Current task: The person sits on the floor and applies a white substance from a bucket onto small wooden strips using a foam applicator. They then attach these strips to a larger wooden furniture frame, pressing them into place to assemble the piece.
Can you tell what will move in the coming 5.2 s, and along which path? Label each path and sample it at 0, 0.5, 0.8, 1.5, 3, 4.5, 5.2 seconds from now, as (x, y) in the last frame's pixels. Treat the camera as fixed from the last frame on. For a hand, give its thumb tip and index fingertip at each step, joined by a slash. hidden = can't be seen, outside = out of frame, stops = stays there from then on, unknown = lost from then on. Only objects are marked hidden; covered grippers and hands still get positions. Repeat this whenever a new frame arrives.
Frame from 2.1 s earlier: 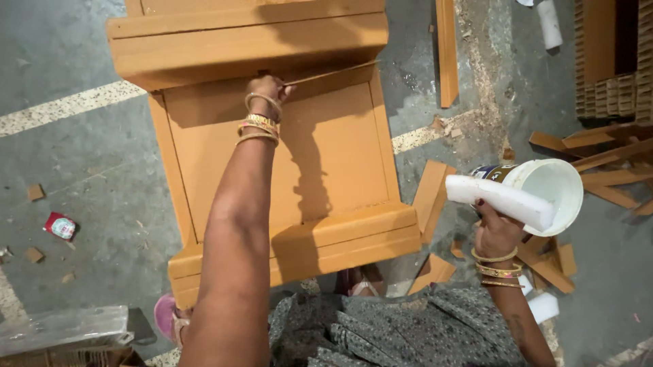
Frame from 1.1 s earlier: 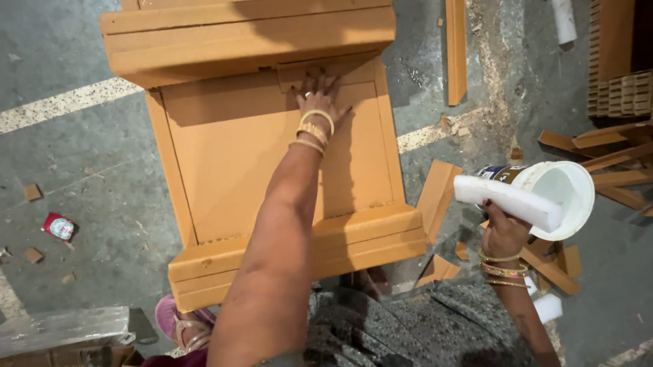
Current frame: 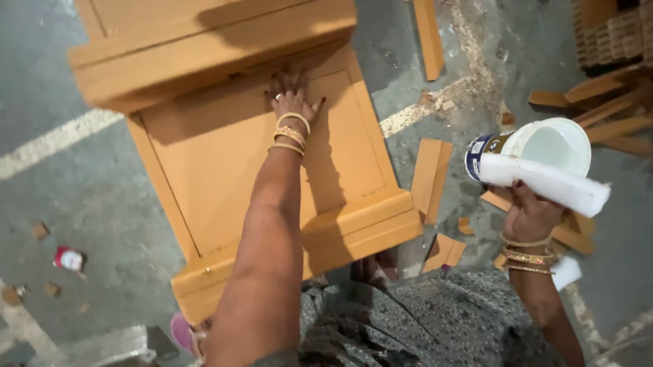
white foam applicator: (545, 183) (585, 209) (623, 234) (572, 172) (616, 187) outside (430, 332)
brown angled strip: (431, 180) (431, 180) (431, 180) (410, 180) (491, 211) (405, 318) (406, 277)
left hand: (324, 101)/(303, 74) (330, 101)/(303, 77) (353, 106)/(334, 91) (390, 209)/(397, 220) (428, 220)/(425, 231) (389, 307)/(393, 291) (378, 285)/(371, 271)
right hand: (517, 185)/(554, 168) (551, 204)/(580, 198) (596, 223)/(613, 216) (558, 174)/(572, 165) (600, 193)/(597, 180) outside/(427, 354) (418, 323)/(416, 321)

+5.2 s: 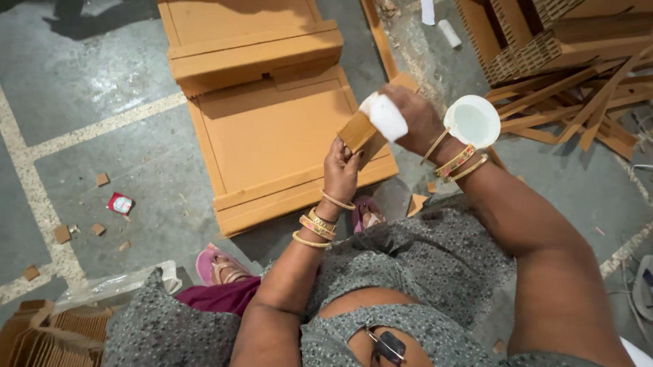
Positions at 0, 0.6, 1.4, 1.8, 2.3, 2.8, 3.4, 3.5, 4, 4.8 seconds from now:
white foam applicator: (385, 116) (438, 66) (376, 107) (443, 70) (444, 71) (387, 107) (380, 133) (380, 136) (386, 144) (387, 123)
brown angled strip: (373, 124) (385, 120) (358, 117) (386, 121) (372, 117) (356, 122) (360, 118) (360, 118) (356, 110) (355, 100)
left hand: (360, 152)/(355, 141) (363, 153)/(359, 128) (344, 150)/(337, 132) (357, 151)/(353, 129) (345, 148)/(337, 124) (342, 149)/(331, 122) (324, 140)/(327, 130) (323, 137)/(328, 132) (321, 137)/(322, 137) (327, 139)/(327, 131)
right hand: (379, 119)/(375, 101) (424, 80)/(428, 68) (371, 110)/(371, 87) (434, 80)/(447, 56) (428, 85)/(435, 64) (376, 122)/(374, 102) (369, 140)/(359, 124) (370, 140)/(357, 127) (376, 145)/(360, 134) (381, 118)/(375, 95)

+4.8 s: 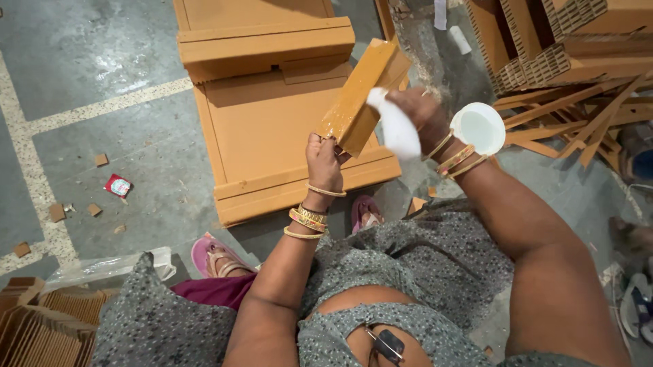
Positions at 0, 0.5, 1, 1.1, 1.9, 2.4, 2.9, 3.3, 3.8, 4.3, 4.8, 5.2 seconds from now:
white foam applicator: (396, 123) (443, 74) (404, 131) (415, 115) (448, 73) (459, 54) (459, 53) (435, 72) (380, 111) (374, 131) (376, 141) (379, 146)
brown angled strip: (364, 98) (367, 104) (366, 102) (368, 102) (379, 113) (389, 116) (389, 118) (381, 119) (370, 130) (377, 123) (368, 112) (363, 110)
left hand: (333, 136)/(334, 127) (340, 140)/(336, 135) (333, 139)/(334, 129) (334, 140)/(335, 130) (348, 147)/(347, 129) (360, 152)/(358, 131) (354, 149)/(353, 130) (352, 146)/(350, 127) (344, 141)/(349, 129) (329, 138)/(340, 132) (323, 136)/(329, 137) (315, 136)/(324, 136)
right hand: (390, 118)/(387, 94) (421, 87)/(424, 68) (394, 124)/(390, 111) (402, 111)/(400, 97) (435, 82)/(445, 61) (433, 66)/(444, 54) (434, 64)/(452, 38) (420, 84)/(427, 63) (366, 125)/(365, 102) (361, 136)/(350, 122) (367, 151)/(347, 137) (373, 151)/(352, 141)

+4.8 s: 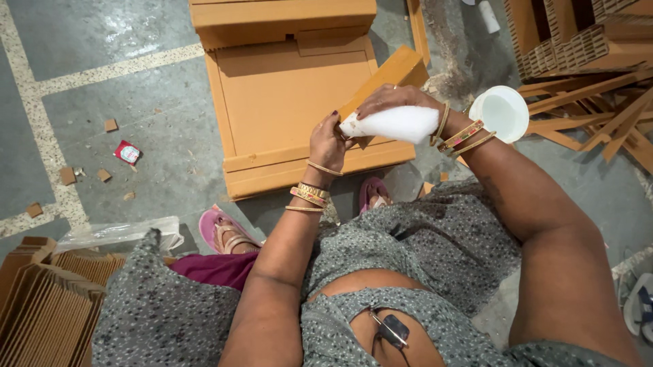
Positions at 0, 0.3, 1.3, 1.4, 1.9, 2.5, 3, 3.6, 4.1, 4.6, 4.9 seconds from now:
white foam applicator: (391, 123) (393, 129) (385, 117) (381, 126) (399, 98) (439, 41) (425, 71) (429, 94) (436, 112) (436, 118) (435, 119)
brown angled strip: (384, 92) (378, 90) (355, 66) (351, 66) (363, 52) (400, 60) (381, 61) (236, 69) (237, 39) (242, 44) (245, 35)
left hand: (335, 115)/(341, 117) (326, 114)/(335, 115) (318, 110)/(329, 105) (316, 110)/(328, 106) (326, 113)/(337, 110) (346, 124)/(357, 126) (330, 119)/(335, 123) (251, 114)/(255, 111) (282, 67)/(275, 73) (279, 73)/(264, 66) (273, 75)/(259, 62)
right hand: (381, 133)/(360, 117) (387, 134)/(365, 122) (374, 121)/(362, 103) (373, 131)/(363, 105) (392, 97)/(390, 76) (430, 41)/(437, 17) (419, 62)/(419, 42) (412, 97)/(417, 87) (421, 115)/(430, 104) (423, 122)/(427, 113) (418, 123)/(421, 115)

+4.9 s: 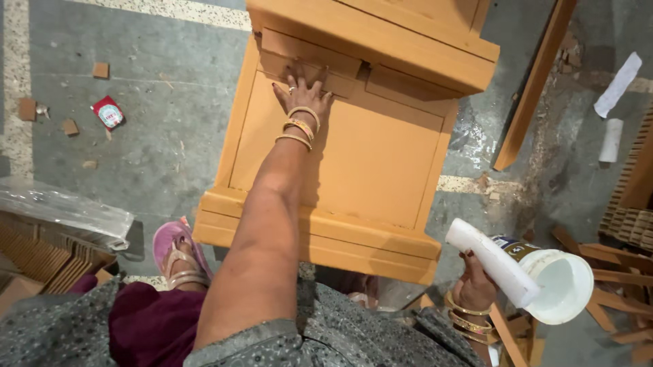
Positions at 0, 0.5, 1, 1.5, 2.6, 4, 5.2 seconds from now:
white foam applicator: (493, 263) (495, 261) (523, 273) (590, 305) (585, 325) (626, 315) (629, 363)
brown angled strip: (426, 302) (426, 302) (426, 302) (426, 302) (408, 311) (483, 284) (538, 324)
left hand: (331, 94)/(322, 68) (341, 99)/(330, 66) (337, 99)/(323, 73) (336, 93)/(318, 65) (422, 294)/(431, 286) (458, 252)/(463, 249) (492, 319)/(511, 299)
right hand: (470, 254)/(478, 245) (475, 252)/(488, 244) (499, 261)/(519, 255) (559, 278)/(564, 274) (569, 314)/(578, 310) (619, 307)/(609, 302) (577, 362)/(587, 350)

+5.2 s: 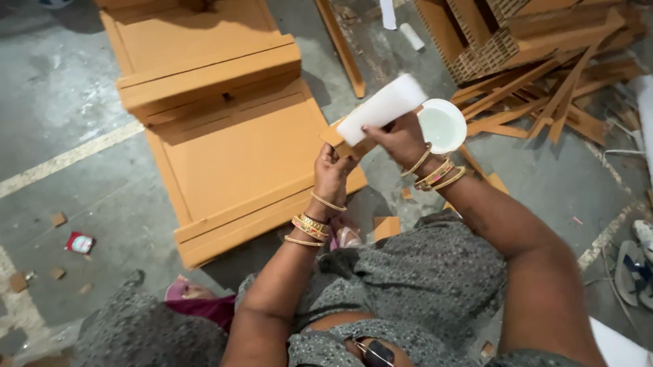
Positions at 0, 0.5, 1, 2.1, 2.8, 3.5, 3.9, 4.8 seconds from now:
white foam applicator: (382, 108) (373, 85) (317, 156) (350, 114) (381, 96) (335, 140) (332, 159) (339, 156)
brown angled strip: (357, 135) (344, 133) (337, 122) (328, 135) (311, 124) (299, 133) (316, 142) (303, 127)
left hand: (349, 157)/(346, 139) (331, 171)/(323, 147) (326, 170)/(316, 147) (318, 169)/(305, 146) (298, 161)/(282, 139) (295, 162)/(288, 142) (277, 155)/(296, 148) (283, 154)/(290, 154)
right hand: (367, 128)/(370, 121) (358, 107)/(360, 96) (311, 157)/(309, 130) (339, 132)/(339, 119) (366, 105)/(370, 82) (322, 153)/(317, 132) (318, 166)/(308, 149) (327, 157)/(305, 147)

